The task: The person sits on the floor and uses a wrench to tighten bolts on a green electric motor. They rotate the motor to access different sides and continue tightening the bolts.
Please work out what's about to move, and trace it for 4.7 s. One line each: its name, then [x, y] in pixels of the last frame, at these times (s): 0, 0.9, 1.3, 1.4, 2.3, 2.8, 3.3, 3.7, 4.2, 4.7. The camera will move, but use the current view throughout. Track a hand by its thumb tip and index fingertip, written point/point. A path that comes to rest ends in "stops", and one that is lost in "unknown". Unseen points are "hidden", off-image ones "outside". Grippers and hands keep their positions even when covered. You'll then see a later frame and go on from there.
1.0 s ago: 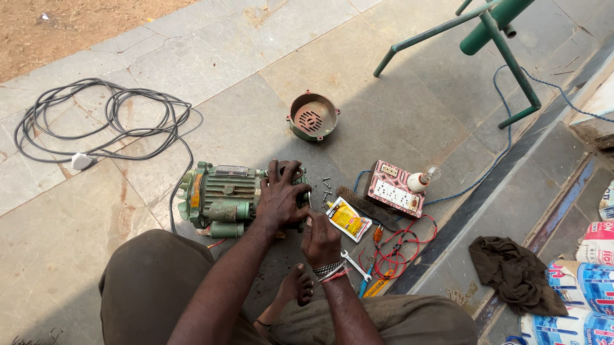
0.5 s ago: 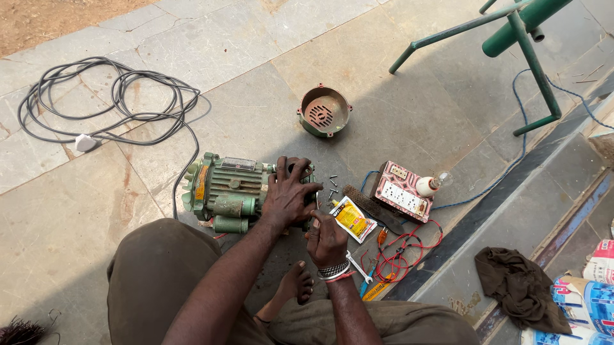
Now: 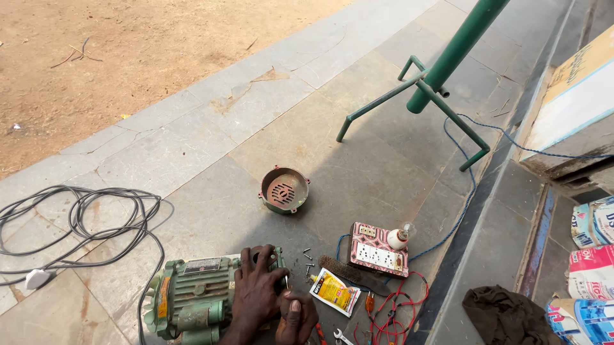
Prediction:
green electric motor: [209, 299] [208, 295] [210, 312] [209, 320] [203, 327] [210, 315] [208, 298] [210, 296] [215, 297] [211, 293]
silver open-end wrench: [287, 285] [314, 287] [327, 289] [354, 303] outside outside [283, 333] [285, 323] [284, 322] [286, 318]
left hand: [287, 294]/[286, 271] [291, 291]/[284, 275] [284, 311]/[283, 289] [284, 312]/[284, 290] outside/[286, 317] [278, 338]/[288, 308] [276, 317]/[285, 297] [274, 307]/[285, 291] [270, 304]/[287, 282] [274, 309]/[286, 284]
right hand: [298, 301]/[287, 294] [298, 279]/[289, 275] [334, 299]/[333, 287] [356, 319]/[352, 296] outside [279, 336]/[281, 328] [277, 336]/[280, 329] [284, 328]/[277, 332] [282, 320]/[276, 337] [286, 318]/outside

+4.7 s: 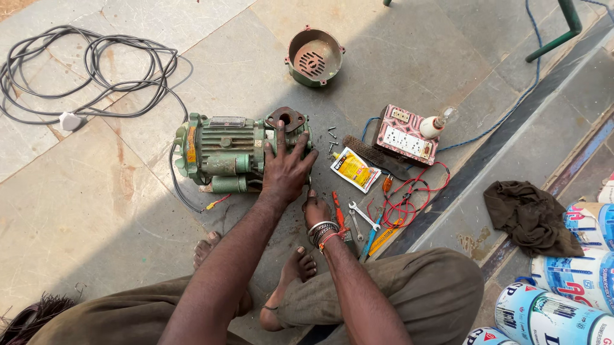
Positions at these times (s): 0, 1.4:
right hand: [310, 185]/[305, 210] [309, 178]/[296, 175]

